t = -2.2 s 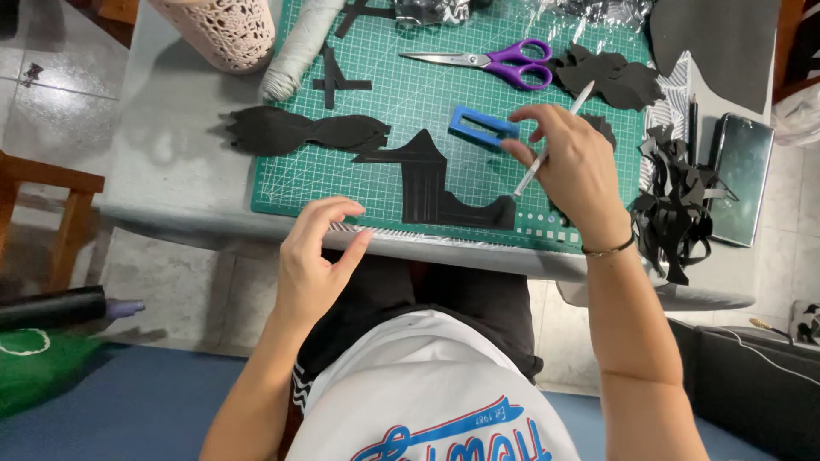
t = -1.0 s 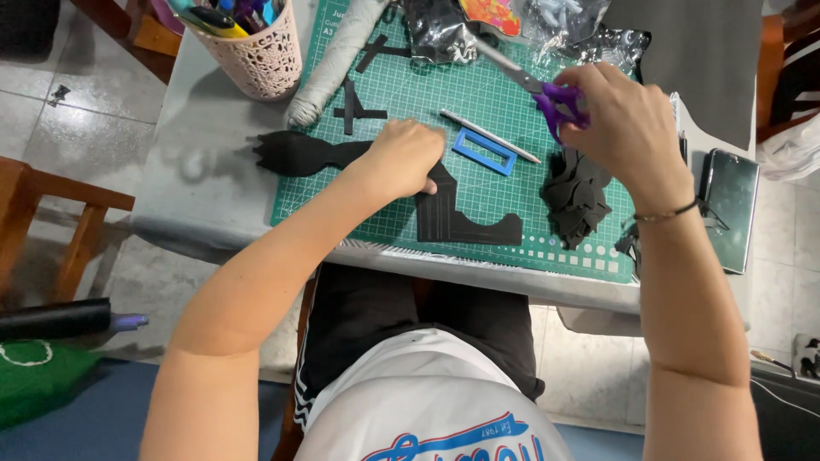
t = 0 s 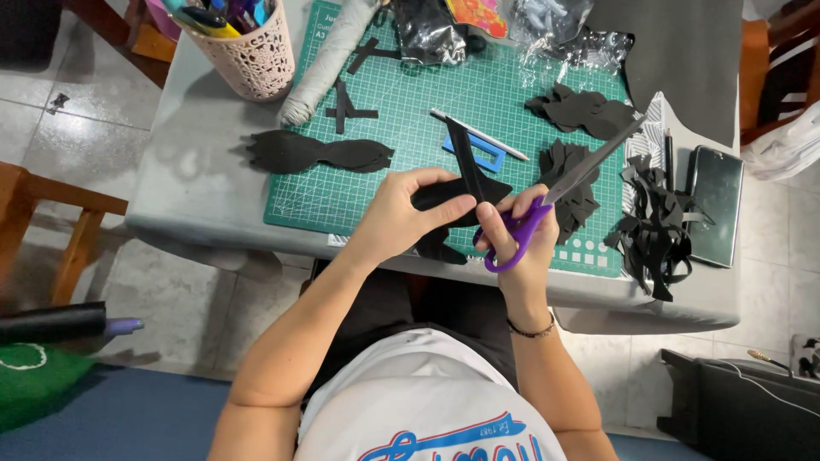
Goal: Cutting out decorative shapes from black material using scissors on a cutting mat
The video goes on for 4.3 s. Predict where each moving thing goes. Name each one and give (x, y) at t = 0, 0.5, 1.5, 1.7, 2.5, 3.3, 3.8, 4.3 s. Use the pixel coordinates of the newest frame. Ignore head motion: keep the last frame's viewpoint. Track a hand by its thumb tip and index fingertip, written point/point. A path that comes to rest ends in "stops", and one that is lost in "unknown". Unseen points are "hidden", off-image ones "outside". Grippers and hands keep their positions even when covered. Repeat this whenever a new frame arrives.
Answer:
purple-handled scissors: (545, 202) (506, 271) (499, 270) (499, 271) (504, 275) stops
black foam sheet with traced lines: (455, 199) (465, 200) (475, 215) (474, 218) (478, 221) (481, 230) (481, 232) (486, 238)
left hand: (475, 199)/(468, 191) (482, 190)/(473, 193) (489, 204)/(484, 204) (491, 205)/(486, 206) (498, 207)/(491, 209) (496, 209)/(499, 207) stops
right hand: (484, 204)/(516, 213) (482, 315)/(477, 292) (470, 308)/(478, 295) (472, 308)/(480, 297) (471, 310)/(485, 311) (474, 311)/(488, 306) (470, 309)/(485, 310) (473, 305)/(486, 301)

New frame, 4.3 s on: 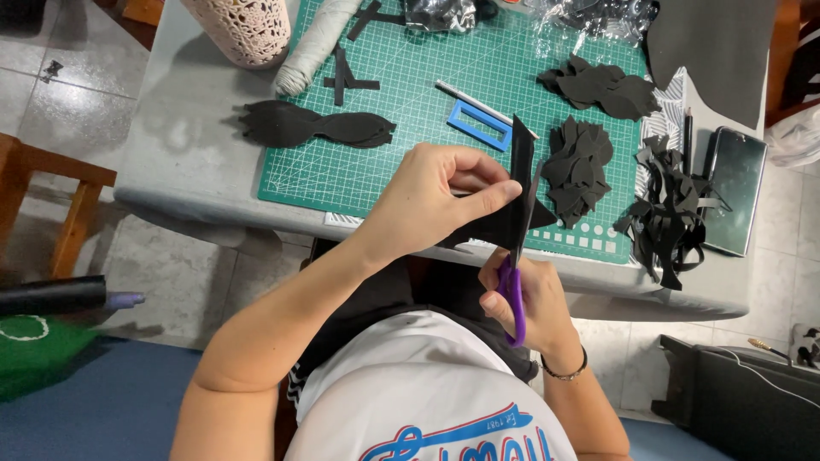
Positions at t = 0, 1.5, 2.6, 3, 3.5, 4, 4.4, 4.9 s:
purple-handled scissors: (514, 261) (519, 256) (522, 250) (525, 241) (524, 232) (522, 202) (541, 215) (524, 226)
black foam sheet with traced lines: (493, 223) (494, 228) (494, 229) (496, 231) (490, 226) (473, 206) (437, 192) (438, 212)
left hand: (509, 191)/(512, 193) (514, 189)/(515, 192) (516, 182)/(516, 183) (521, 188)/(524, 188) (516, 181)/(520, 181) (509, 158)/(512, 158) (500, 139)/(503, 144) (504, 168)/(509, 168)
right hand: (476, 292)/(490, 288) (478, 294)/(492, 294) (481, 286)/(495, 288) (485, 279)/(496, 281) (484, 268)/(493, 280) (488, 231)/(501, 250) (524, 261)/(525, 259) (501, 275)/(508, 270)

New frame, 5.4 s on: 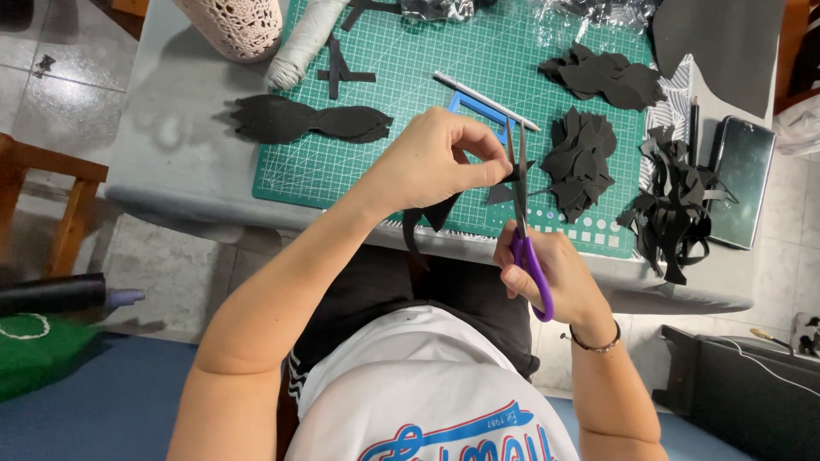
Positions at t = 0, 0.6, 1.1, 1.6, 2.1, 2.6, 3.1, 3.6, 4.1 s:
purple-handled scissors: (521, 227) (508, 247) (519, 166) (737, 157) (678, 167) (588, 183) (702, 154) (626, 168) (529, 211)
black foam sheet with traced lines: (436, 214) (434, 226) (404, 210) (397, 191) (392, 176) (456, 215) (512, 185) (501, 173) (472, 184)
triangular black foam scrap: (500, 195) (500, 195) (508, 194) (676, 174) hidden hidden hidden hidden hidden
tiny black foam triangle: hidden hidden (490, 171) (490, 171) (511, 182) (534, 193) hidden hidden hidden
left hand: (504, 169)/(508, 170) (496, 192)/(496, 193) (444, 194)/(442, 197) (473, 179)/(465, 177) (481, 173)/(479, 174) (540, 199)/(530, 187) (538, 237)/(517, 211) (469, 158)/(460, 156) (477, 138)/(473, 153)
right hand: (497, 272)/(508, 272) (484, 278)/(491, 292) (506, 196)/(526, 189) (666, 180)/(692, 185) (611, 186)/(640, 190) (529, 205)/(552, 204) (634, 177)/(656, 178) (556, 193)/(590, 198) (480, 237)/(508, 237)

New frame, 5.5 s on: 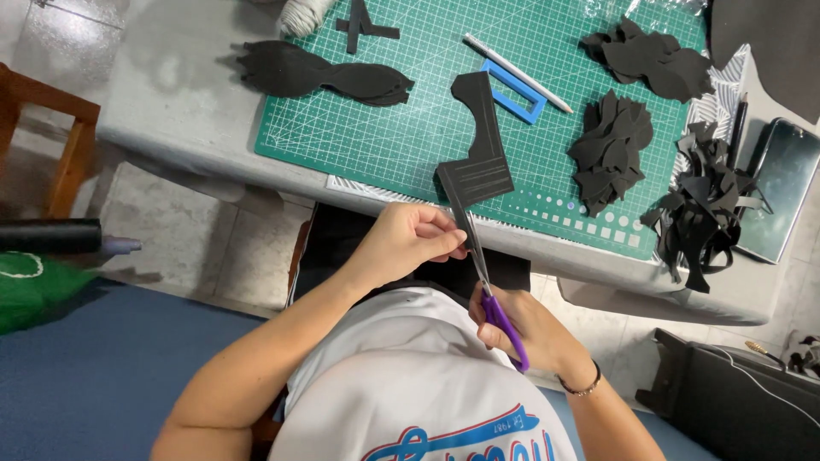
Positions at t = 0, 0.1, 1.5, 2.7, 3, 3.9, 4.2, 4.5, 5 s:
purple-handled scissors: (486, 284) (486, 286) (487, 289) (489, 292) (489, 292) (490, 291) (490, 291) (494, 285) (504, 273)
black foam sheet with traced lines: (478, 160) (479, 162) (480, 163) (480, 168) (480, 167) (485, 173) (485, 173) (492, 172) (501, 158)
left hand: (462, 239)/(463, 240) (464, 242)/(465, 241) (467, 245)/(467, 242) (467, 240)/(467, 239) (466, 239)/(465, 239) (467, 233)/(467, 233) (468, 231)/(466, 231) (474, 224)/(472, 224) (487, 209)/(483, 212)
right hand: (470, 331)/(478, 325) (471, 329)/(478, 324) (468, 329)/(477, 331) (470, 330)/(479, 334) (469, 330)/(480, 334) (468, 331)/(479, 333) (468, 331)/(480, 335) (471, 323)/(480, 327) (479, 308)/(488, 311)

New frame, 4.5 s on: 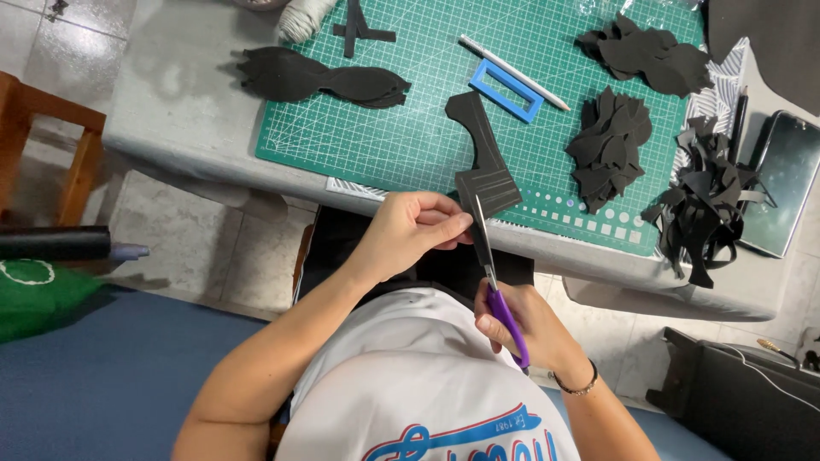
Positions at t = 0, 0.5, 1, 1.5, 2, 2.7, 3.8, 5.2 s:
purple-handled scissors: (493, 283) (503, 271) (503, 263) (500, 258) (500, 258) (502, 255) (504, 252) (493, 230)
black foam sheet with traced lines: (488, 170) (496, 157) (497, 150) (503, 151) (503, 150) (505, 155) (510, 162) (490, 151)
left hand: (471, 223)/(470, 223) (483, 208)/(480, 211) (483, 200)/(481, 203) (485, 196)/(481, 198) (483, 196)/(481, 198) (482, 190)/(479, 190) (483, 189)/(480, 188) (468, 182)/(469, 180)
right hand: (470, 321)/(480, 325) (478, 307)/(488, 310) (480, 299)/(493, 305) (476, 294)/(487, 298) (479, 293)/(491, 299) (481, 291)/(491, 295) (481, 286)/(491, 293) (471, 259)/(483, 274)

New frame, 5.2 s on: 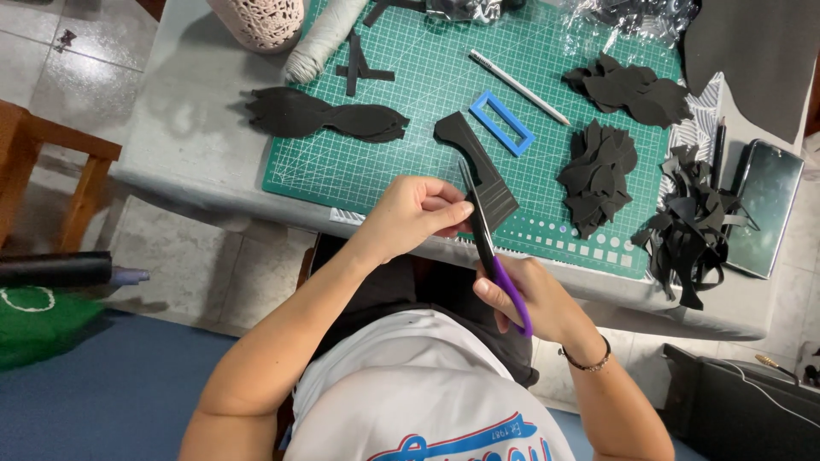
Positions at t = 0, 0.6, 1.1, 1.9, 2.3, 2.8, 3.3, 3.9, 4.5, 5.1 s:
purple-handled scissors: (492, 256) (529, 225) (479, 246) (717, 204) (744, 285) (698, 295) (694, 286) (716, 288) (688, 322) (656, 289)
black foam sheet with traced lines: (487, 179) (492, 163) (492, 163) (492, 163) (492, 163) (492, 163) (492, 163) (492, 163) (492, 163) (489, 181)
narrow black foam strip: hidden (427, 201) (426, 190) (507, 213) (700, 246) (746, 244) (742, 234) (722, 197) (430, 23) (380, 34)
thin black foam sliver: hidden (483, 238) (555, 245) (656, 256) hidden hidden hidden hidden hidden hidden
left hand: (467, 211)/(468, 208) (424, 181)/(427, 180) (428, 191)/(427, 180) (502, 215)/(504, 218) (693, 240)/(686, 239) (725, 242)/(726, 242) (719, 236)/(721, 235) (728, 184)/(714, 193) (432, 24)/(428, 21) (477, 200)/(514, 159)
right hand: (472, 285)/(483, 299) (491, 250)/(515, 247) (479, 251)/(487, 246) (676, 226)/(694, 218) (685, 294)/(676, 302) (665, 317)/(651, 320) (661, 303)/(652, 317) (710, 306)/(675, 321) (669, 348)/(631, 331) (629, 311)/(601, 298)

